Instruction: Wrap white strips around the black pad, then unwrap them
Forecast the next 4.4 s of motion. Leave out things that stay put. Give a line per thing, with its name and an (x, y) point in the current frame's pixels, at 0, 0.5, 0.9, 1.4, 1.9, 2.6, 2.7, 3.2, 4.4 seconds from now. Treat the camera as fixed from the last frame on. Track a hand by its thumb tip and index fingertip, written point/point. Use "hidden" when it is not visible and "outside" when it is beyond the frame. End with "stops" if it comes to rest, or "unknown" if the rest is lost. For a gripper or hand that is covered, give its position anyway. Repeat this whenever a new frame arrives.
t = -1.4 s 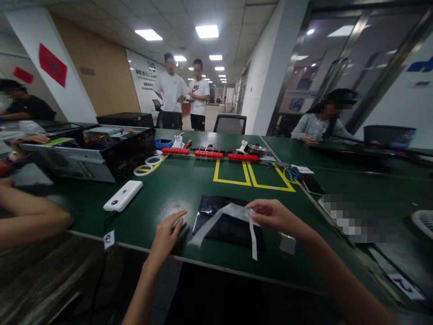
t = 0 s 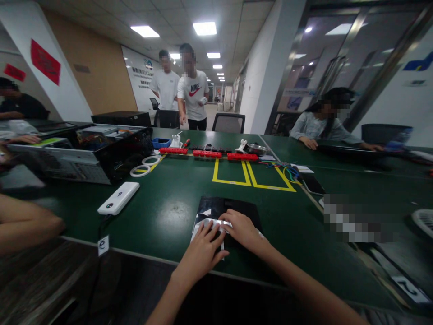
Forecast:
black pad: (228, 221) (228, 221) (228, 221) (233, 222) (283, 217) (293, 216) (293, 216) (293, 216) (233, 221)
white ribbon strip: (221, 224) (222, 226) (222, 228) (226, 228) (285, 224) (290, 218) (292, 220) (326, 198) (330, 203)
left hand: (225, 252)/(227, 232) (223, 252)/(227, 233) (196, 227)/(203, 214) (182, 226)/(184, 216) (183, 226)/(184, 216) (183, 226)/(184, 216) (183, 226)/(184, 217) (183, 226)/(184, 216) (187, 229)/(187, 217)
right hand: (222, 223)/(219, 222) (233, 226)/(229, 222) (216, 236)/(210, 229) (208, 241)/(201, 224) (266, 224)/(255, 213) (306, 225)/(304, 221) (308, 227)/(310, 225) (339, 203)/(339, 200) (240, 229)/(243, 213)

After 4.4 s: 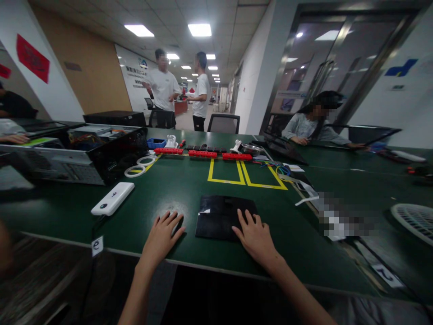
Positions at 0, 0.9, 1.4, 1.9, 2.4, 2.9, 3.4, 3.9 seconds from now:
white ribbon strip: (317, 199) (312, 190) (309, 185) (226, 217) (219, 213) stops
left hand: (183, 228)/(183, 216) (203, 237)/(204, 220) (203, 227)/(204, 213) (198, 222)/(201, 213) (203, 230)/(210, 218) (203, 232)/(209, 222) (203, 232)/(209, 221) (191, 216)/(196, 208)

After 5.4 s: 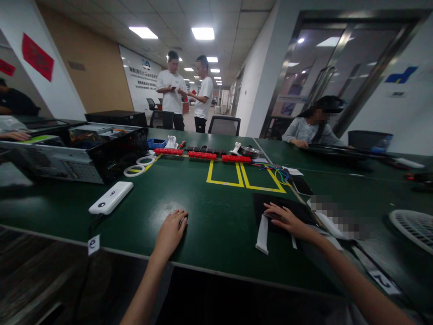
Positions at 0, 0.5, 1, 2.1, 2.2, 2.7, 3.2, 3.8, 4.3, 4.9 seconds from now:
black pad: (287, 218) (287, 218) (287, 217) (236, 219) (228, 220) (220, 218) stops
white ribbon strip: (287, 222) (317, 212) (309, 212) (309, 212) (309, 212) (309, 212) (305, 208) (232, 217) (216, 219) (216, 221)
left hand: (185, 219)/(189, 214) (186, 219)/(189, 214) (186, 219)/(189, 214) (196, 230)/(198, 215) (199, 235)/(200, 216) (201, 242)/(203, 219) (200, 235)/(201, 216) (184, 216)/(191, 212) (202, 237)/(208, 222) (201, 234)/(207, 224)
right hand: (271, 220)/(264, 214) (311, 190)/(319, 182) (278, 209)/(282, 209) (229, 218)/(230, 206) (222, 220)/(224, 208) (265, 206)/(263, 198) (308, 215)/(303, 214) (244, 219)/(231, 216) (227, 225)/(217, 220) (225, 228)/(215, 223)

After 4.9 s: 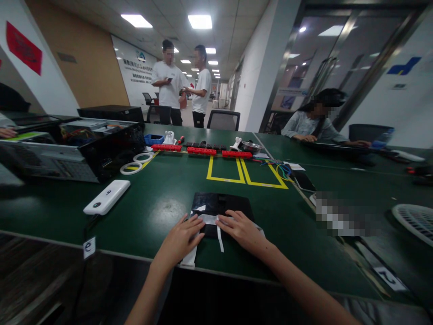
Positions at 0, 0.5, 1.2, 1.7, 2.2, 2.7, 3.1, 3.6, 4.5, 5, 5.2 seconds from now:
black pad: (222, 216) (222, 216) (222, 216) (222, 216) (222, 216) (224, 218) (259, 215) (289, 219) (292, 221) (290, 220) (288, 219)
white ribbon strip: (218, 220) (217, 220) (215, 220) (215, 220) (214, 223) (217, 224) (256, 221) (289, 225) (308, 201) (313, 206) (313, 206)
left hand: (202, 234)/(209, 223) (201, 232)/(207, 223) (199, 230)/(204, 223) (199, 229)/(204, 223) (176, 214)/(182, 208) (175, 214)/(182, 212) (178, 215)/(183, 214) stops
right hand: (227, 227)/(216, 222) (227, 228)/(215, 223) (224, 246)/(211, 226) (231, 258)/(216, 243) (240, 220)/(228, 215) (195, 235)/(190, 216) (238, 231)/(227, 215) (274, 230)/(262, 219) (300, 194)/(297, 190) (293, 212)/(290, 210) (287, 216)/(283, 210)

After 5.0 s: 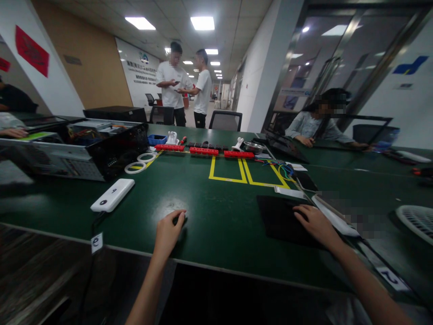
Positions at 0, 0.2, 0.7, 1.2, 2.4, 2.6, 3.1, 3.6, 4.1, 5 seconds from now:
black pad: (292, 219) (290, 219) (246, 219) (222, 217) stops
white ribbon strip: (314, 204) (314, 204) (314, 204) (314, 204) (314, 201) (301, 189) (234, 220) (218, 219) stops
left hand: (183, 213)/(187, 212) (183, 214)/(187, 212) (197, 225)/(200, 215) (201, 236)/(202, 216) (203, 234)/(204, 216) (199, 226)/(201, 213) (189, 216)/(196, 213) (203, 236)/(211, 223) (203, 236)/(209, 224) (198, 225)/(203, 215)
right hand: (295, 212)/(292, 210) (289, 216)/(285, 209) (243, 218)/(242, 207) (219, 218)/(219, 205) (320, 206)/(313, 208) (308, 195)/(299, 190) (245, 218)/(234, 219) (226, 225)/(218, 221) (224, 227)/(216, 223) (226, 241)/(212, 228)

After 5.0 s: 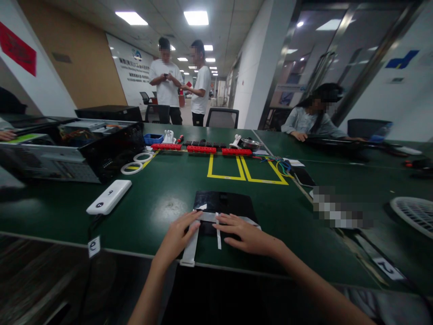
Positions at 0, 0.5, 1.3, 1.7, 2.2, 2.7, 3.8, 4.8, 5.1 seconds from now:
black pad: (224, 214) (225, 217) (288, 210) (293, 212) (293, 212) (293, 212) (249, 210) (224, 216) (224, 216)
white ribbon strip: (216, 218) (218, 220) (289, 216) (295, 218) (290, 215) (314, 188) (313, 189) (309, 187) (314, 189)
left hand: (198, 224)/(202, 214) (179, 212)/(185, 208) (182, 212)/(186, 209) (182, 212)/(187, 210) (183, 213)/(187, 210) (183, 213)/(187, 209) (189, 217)/(193, 212) (204, 236)/(205, 212) (205, 236)/(204, 211)
right hand: (226, 240)/(212, 226) (188, 240)/(181, 221) (264, 226)/(252, 213) (286, 219)/(273, 204) (319, 224)/(308, 220) (339, 198)/(342, 194) (245, 215)/(239, 204) (306, 190)/(307, 180) (323, 196)/(318, 198)

